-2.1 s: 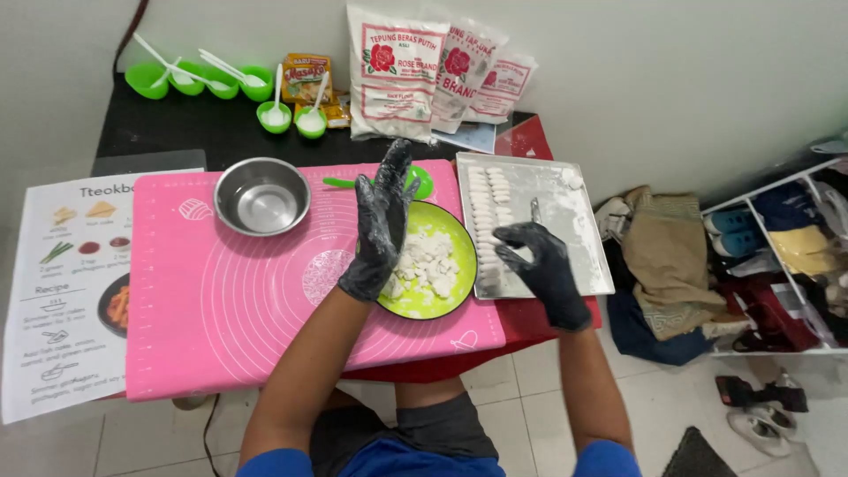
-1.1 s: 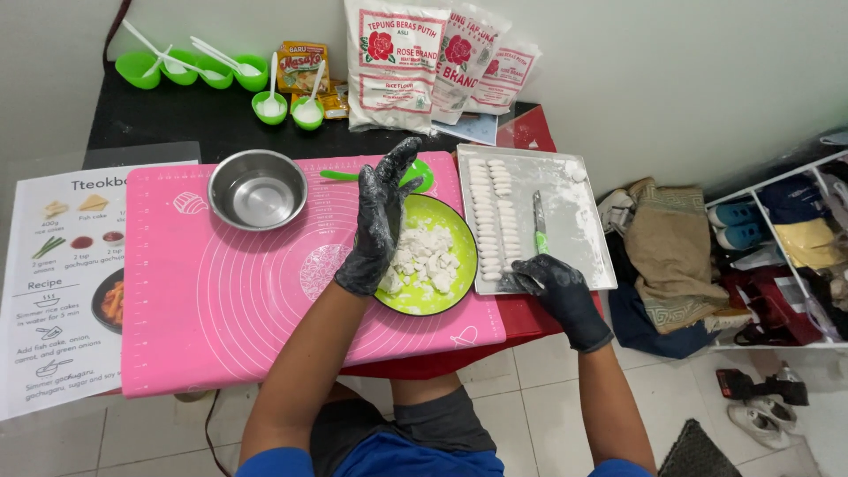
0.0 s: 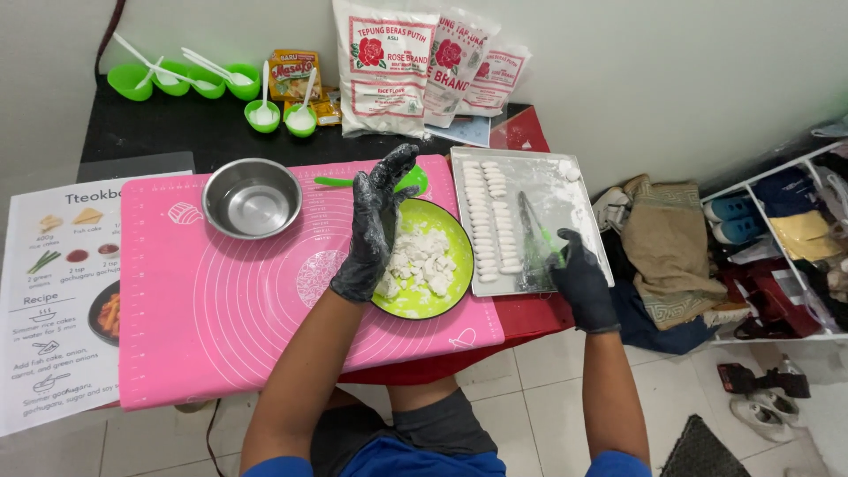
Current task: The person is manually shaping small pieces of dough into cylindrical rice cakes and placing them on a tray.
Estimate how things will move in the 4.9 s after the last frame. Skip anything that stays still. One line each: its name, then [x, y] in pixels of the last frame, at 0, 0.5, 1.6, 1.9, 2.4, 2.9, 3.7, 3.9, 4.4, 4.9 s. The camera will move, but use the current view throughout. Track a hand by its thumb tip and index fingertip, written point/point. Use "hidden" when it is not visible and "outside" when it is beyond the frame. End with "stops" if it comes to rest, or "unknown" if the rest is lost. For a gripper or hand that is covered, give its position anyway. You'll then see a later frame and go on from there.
green-handled knife: [538, 231] [599, 229] [567, 300] [566, 300] [561, 302] [573, 306] [561, 286] [562, 293] [547, 300] [542, 301]
left hand: [358, 174]/[404, 148] [361, 174]/[405, 148] [364, 175]/[408, 149] [364, 174]/[407, 148] [362, 176]/[405, 148] [365, 174]/[407, 149] [465, 224]/[475, 217] [440, 197]/[449, 193] stops
right hand: [550, 259]/[558, 235] [620, 218]/[625, 209] [549, 283]/[545, 276] [559, 289]/[559, 284] [550, 293]/[553, 288] [561, 295]/[561, 290] [544, 276]/[561, 271] [547, 278]/[567, 273] [536, 285]/[543, 281] [523, 287]/[529, 281]

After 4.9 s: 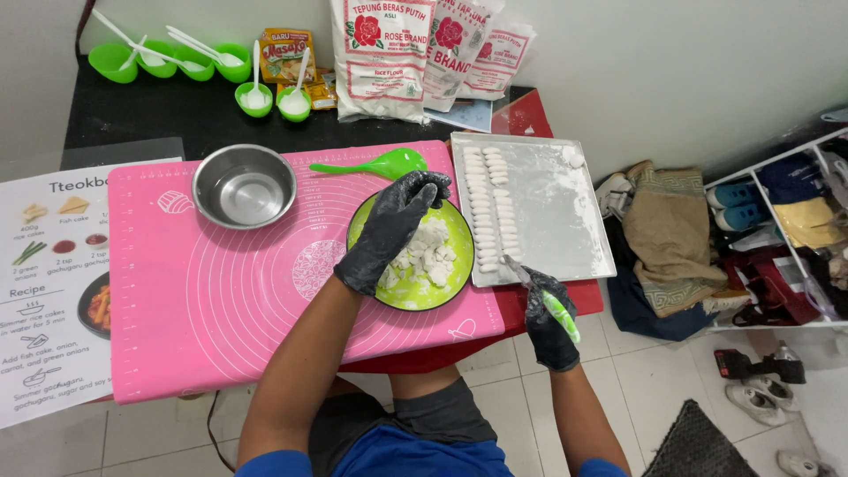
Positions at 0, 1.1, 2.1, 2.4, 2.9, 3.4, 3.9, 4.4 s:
green-handled knife: [546, 295] [551, 299] [554, 302] [564, 298] [578, 293] [568, 208] [560, 220] [560, 220]
right hand: [525, 278]/[532, 272] [532, 284]/[537, 276] [540, 290]/[542, 283] [554, 286]/[559, 281] [567, 276]/[588, 269] [565, 222]/[577, 198] [524, 273]/[529, 238] [514, 270]/[520, 243]

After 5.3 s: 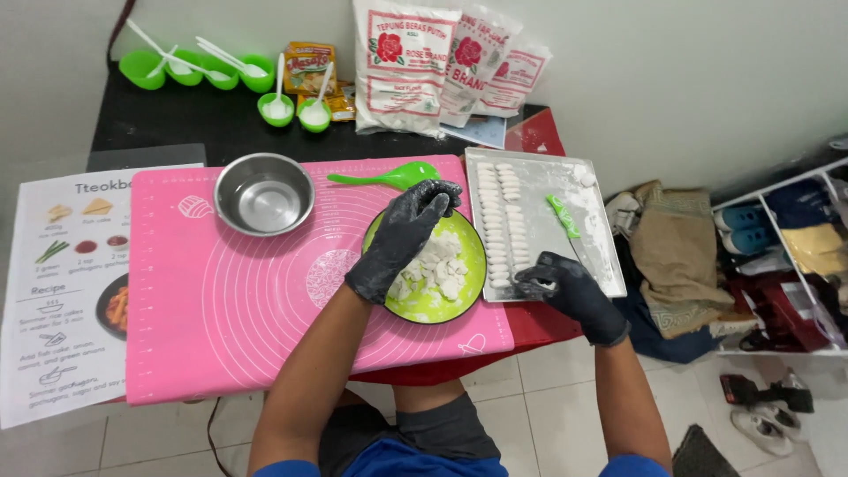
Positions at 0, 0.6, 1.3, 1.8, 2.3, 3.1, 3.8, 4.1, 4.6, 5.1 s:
crumbly white dough mass: [437, 266] [423, 271] [413, 276] [399, 283] [400, 286] [399, 281] [408, 279] [409, 258] [399, 288] [402, 282]
left hand: [451, 194]/[460, 193] [441, 189]/[449, 185] [432, 187]/[441, 185] [436, 184]/[443, 183] [430, 182]/[440, 181] [434, 186]/[441, 188] [430, 184]/[441, 186] [427, 180]/[437, 182] [431, 184]/[439, 189] [433, 183]/[440, 188]
right hand: [519, 295]/[519, 278] [454, 261]/[449, 252] [435, 290]/[425, 257] [407, 291]/[402, 273] [412, 276]/[401, 263] [400, 280]/[404, 265] [421, 290]/[409, 249] [390, 278]/[399, 264] [405, 267]/[405, 264] [418, 261]/[411, 247]

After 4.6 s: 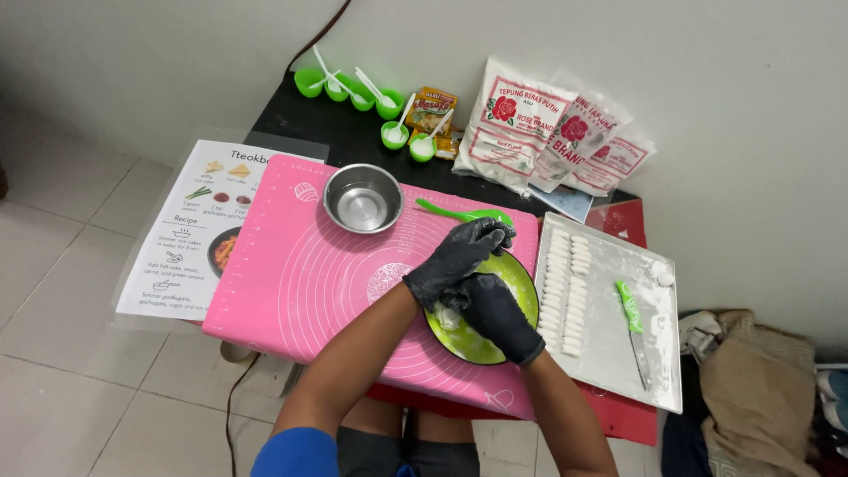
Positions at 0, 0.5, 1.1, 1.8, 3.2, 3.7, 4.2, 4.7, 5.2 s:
crumbly white dough mass: [448, 313] [450, 308] [461, 309] [448, 295] [498, 284] [496, 287] [491, 290] [491, 301] [491, 301]
small white dough piece: hidden hidden hidden hidden hidden hidden [525, 267] [525, 260] [535, 252]
left hand: [508, 228]/[513, 236] [510, 228]/[514, 235] [507, 227]/[511, 231] [498, 215]/[506, 222] [514, 275]/[520, 253] [519, 269]/[519, 257] [516, 269]/[516, 255] [520, 283]/[520, 259] [521, 268]/[528, 251]
right hand: [459, 297]/[459, 295] [472, 296]/[470, 282] [476, 308]/[487, 264] [443, 298]/[452, 277] [504, 276]/[516, 254] [509, 274]/[521, 257] [518, 268]/[526, 247] [526, 261]/[532, 244] [526, 257]/[536, 241]

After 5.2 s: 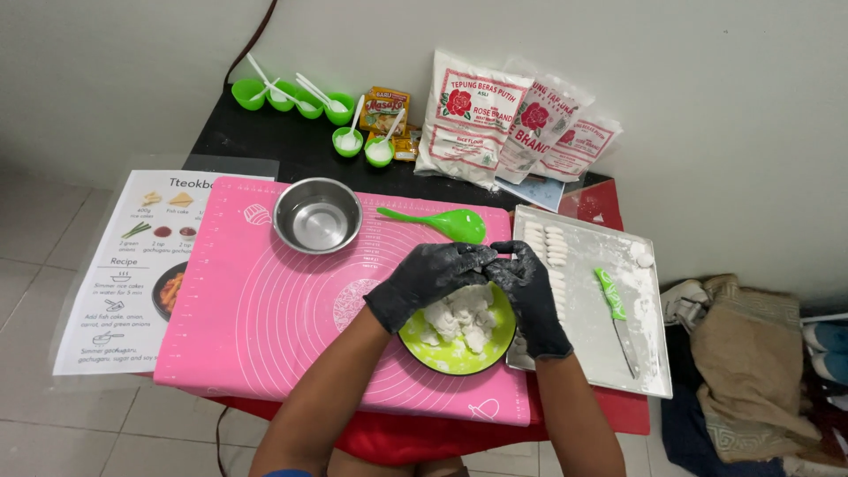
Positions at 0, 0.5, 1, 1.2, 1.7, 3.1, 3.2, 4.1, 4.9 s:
crumbly white dough mass: [460, 315] [460, 315] [442, 316] [443, 317] [444, 315] [451, 315] stops
small white dough piece: [498, 256] [475, 254] hidden hidden hidden hidden hidden [475, 262] [476, 262]
left hand: [484, 276]/[489, 257] [474, 255]/[476, 242] [471, 265]/[473, 253] [467, 268]/[469, 260] [468, 243]/[459, 256] [462, 229]/[457, 252] [463, 232]/[457, 252] [485, 280]/[485, 246] [481, 273]/[484, 251]
right hand: [490, 261]/[499, 243] [482, 274]/[481, 245] [463, 337]/[458, 287] [464, 325]/[461, 281] [457, 309]/[460, 270] [447, 288]/[445, 264] [449, 291]/[448, 264] [485, 259]/[491, 245] [488, 259]/[494, 247]

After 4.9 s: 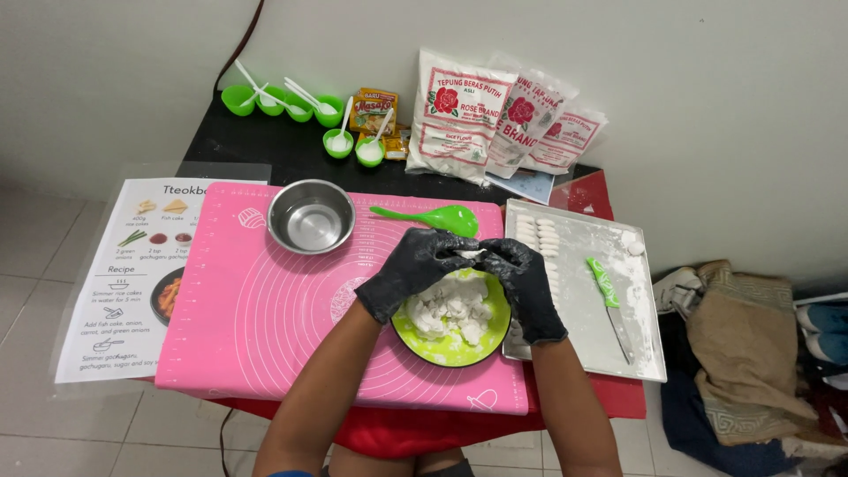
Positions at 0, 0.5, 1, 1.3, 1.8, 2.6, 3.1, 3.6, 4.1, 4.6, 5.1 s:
crumbly white dough mass: [449, 306] [449, 306] [449, 306] [449, 306] [439, 314] [434, 313] [435, 313] [430, 316] [432, 315] [433, 318] [446, 308]
left hand: [474, 263]/[476, 242] [472, 261]/[473, 244] [471, 261]/[473, 248] [469, 268]/[472, 260] [461, 269]/[458, 265] [461, 259]/[460, 256] stops
right hand: [481, 250]/[486, 238] [469, 258]/[478, 241] [468, 262]/[477, 245] [471, 273]/[475, 259] [468, 317]/[470, 279] [453, 315]/[449, 296] [455, 316]/[449, 298] [440, 325]/[426, 299] [442, 317]/[431, 295] [438, 318]/[427, 303] [458, 304]/[459, 280]

